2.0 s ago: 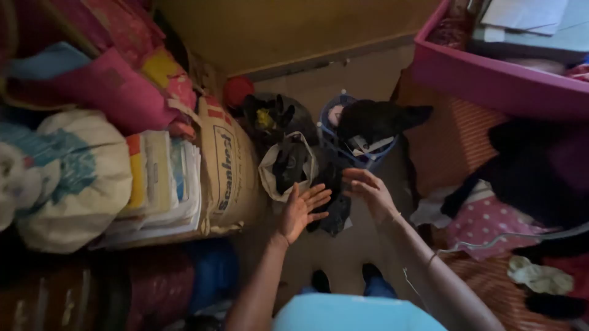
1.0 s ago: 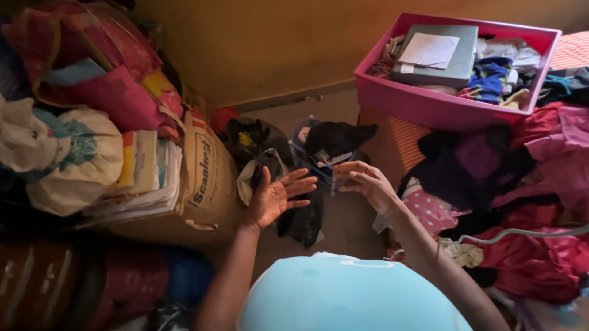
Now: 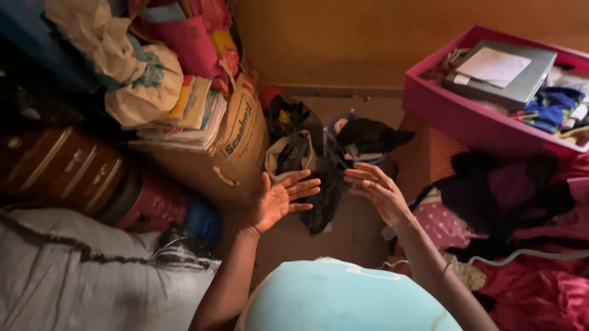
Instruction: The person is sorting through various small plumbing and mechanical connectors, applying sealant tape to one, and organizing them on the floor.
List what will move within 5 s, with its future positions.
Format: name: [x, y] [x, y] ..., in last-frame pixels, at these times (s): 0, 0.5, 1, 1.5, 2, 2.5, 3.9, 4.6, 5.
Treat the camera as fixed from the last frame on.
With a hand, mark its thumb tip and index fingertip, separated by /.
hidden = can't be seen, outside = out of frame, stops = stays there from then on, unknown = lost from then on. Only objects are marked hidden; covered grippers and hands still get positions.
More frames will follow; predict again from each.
left hand: [263, 173]/[309, 172] [219, 191]/[273, 185] [93, 192]/[178, 183] outside/[59, 212] unknown
right hand: [367, 181]/[357, 165] [340, 182]/[330, 167] [245, 171]/[241, 156] [173, 177]/[174, 160] outside unknown

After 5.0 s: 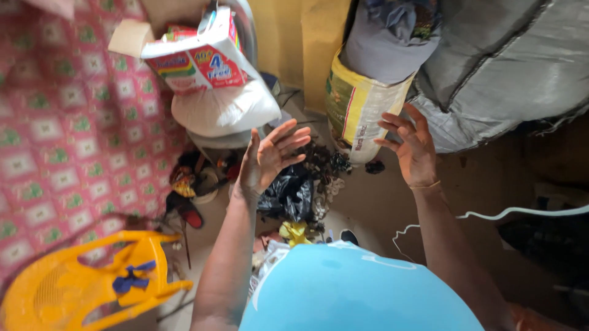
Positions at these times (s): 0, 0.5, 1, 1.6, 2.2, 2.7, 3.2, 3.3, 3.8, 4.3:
black plastic bag of pipe fittings: [287, 195] [287, 195] [287, 195] [287, 195] [287, 195] [287, 195] [287, 195] [287, 195] [249, 189] [253, 187]
left hand: [251, 132]/[295, 122] [231, 147]/[271, 133] [204, 169]/[241, 150] [176, 198]/[214, 180] [152, 210]/[177, 201] [186, 209]/[204, 204] [210, 203]/[223, 201] [212, 204]/[225, 202] [214, 207]/[226, 206] [223, 198]/[234, 197]
right hand: [403, 131]/[405, 106] [364, 126]/[361, 103] [326, 131]/[321, 112] [287, 157]/[283, 140] [246, 179]/[257, 157] [242, 190]/[255, 170] [237, 199]/[243, 179] [236, 199]/[238, 182] [250, 205]/[245, 199] [273, 173]/[274, 170]

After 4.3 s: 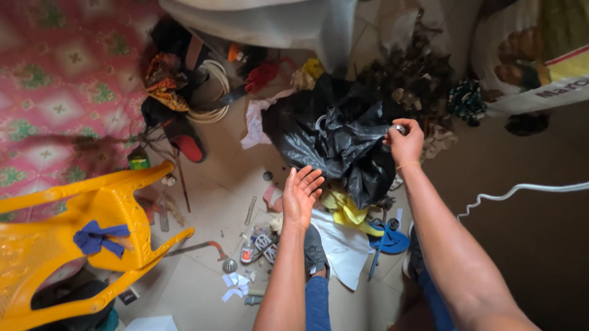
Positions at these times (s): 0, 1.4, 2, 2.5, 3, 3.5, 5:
black plastic bag of pipe fittings: [339, 144] [321, 169] [295, 197] [306, 205] [293, 243] [272, 302] outside
left hand: [292, 171]/[310, 167] [285, 186]/[290, 192] [219, 199]/[218, 212] [263, 225]/[261, 230] [241, 259]/[240, 262] [225, 311]/[226, 314] outside
right hand: [391, 128]/[395, 121] [358, 179]/[367, 184] [356, 188]/[354, 184] [353, 208]/[359, 192] [336, 236]/[341, 221] [325, 300]/[328, 286] outside

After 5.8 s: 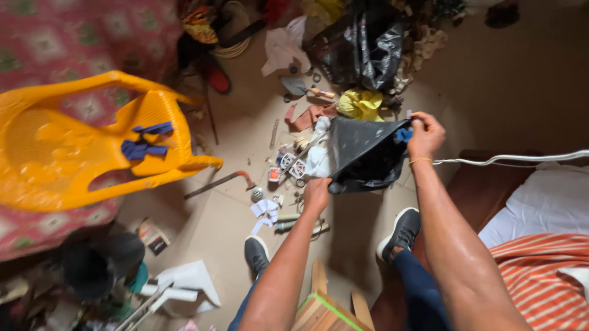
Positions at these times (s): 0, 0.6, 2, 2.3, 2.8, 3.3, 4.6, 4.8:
black plastic bag of pipe fittings: [366, 154] [374, 153] [369, 149] [363, 152] [367, 143] [355, 139] [346, 146] [346, 146]
left hand: [327, 178]/[330, 184] [375, 154]/[362, 120] [345, 135]/[338, 133] [327, 118]/[331, 123] [332, 130]/[334, 131] [317, 108]/[325, 113] [259, 159]/[260, 159] [267, 159]/[266, 154]
right hand: [418, 121]/[415, 114] [403, 119]/[401, 114] [406, 133]/[429, 138] [381, 156]/[415, 154] [405, 148]/[399, 143] [364, 133]/[365, 124] [282, 160]/[279, 145] [279, 157]/[273, 138]

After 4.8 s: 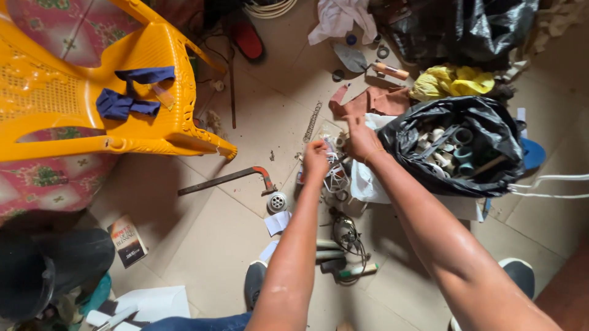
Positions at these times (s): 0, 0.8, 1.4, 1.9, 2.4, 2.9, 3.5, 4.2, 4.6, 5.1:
cream threaded pipe connector: [342, 141] [348, 142] [332, 138] [334, 143] [336, 154] [354, 160] [341, 170] [340, 167] [352, 178] [347, 168]
cream plastic ring nut: hidden hidden [354, 156] [363, 173] [403, 170] hidden hidden hidden hidden hidden
white plastic lattice piece: [333, 170] [339, 185] [340, 196] stops
left hand: [324, 150]/[323, 144] [326, 165]/[327, 160] [325, 136]/[331, 127] [326, 145]/[347, 138] [333, 161]/[342, 156] [338, 168]/[355, 169] [327, 197]/[342, 209] [323, 181]/[359, 203] [344, 185]/[369, 209] [332, 189]/[371, 220]
right hand: [347, 145]/[344, 118] [344, 145]/[345, 130] [368, 150]/[346, 135] [388, 143]/[349, 146] [427, 152]/[408, 153] [382, 169]/[382, 158] [369, 225]/[357, 222] [365, 263]/[368, 232] [380, 274]/[395, 266] [406, 319]/[390, 314]

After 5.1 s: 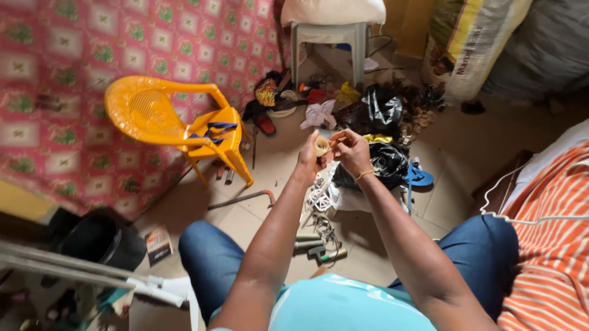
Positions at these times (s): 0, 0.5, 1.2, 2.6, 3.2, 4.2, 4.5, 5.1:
cream threaded pipe connector: [321, 145] [320, 141] [322, 151] [359, 172] [370, 165] stops
white plastic lattice piece: [319, 200] [319, 200] [319, 200] [319, 200] [319, 200] [317, 215] [318, 200] [315, 210]
left hand: [317, 132]/[329, 144] [313, 130]/[318, 133] [317, 144]/[323, 145] [306, 172]/[314, 179] [305, 191]/[309, 190] [308, 209]/[311, 220] [309, 203]/[314, 205] [311, 221]/[313, 221]
right hand: [335, 141]/[332, 139] [331, 145]/[327, 138] [335, 154]/[329, 144] [363, 165]/[357, 168] [349, 174]/[346, 176] [325, 198]/[319, 199] [311, 210]/[306, 209] [330, 211]/[328, 206]

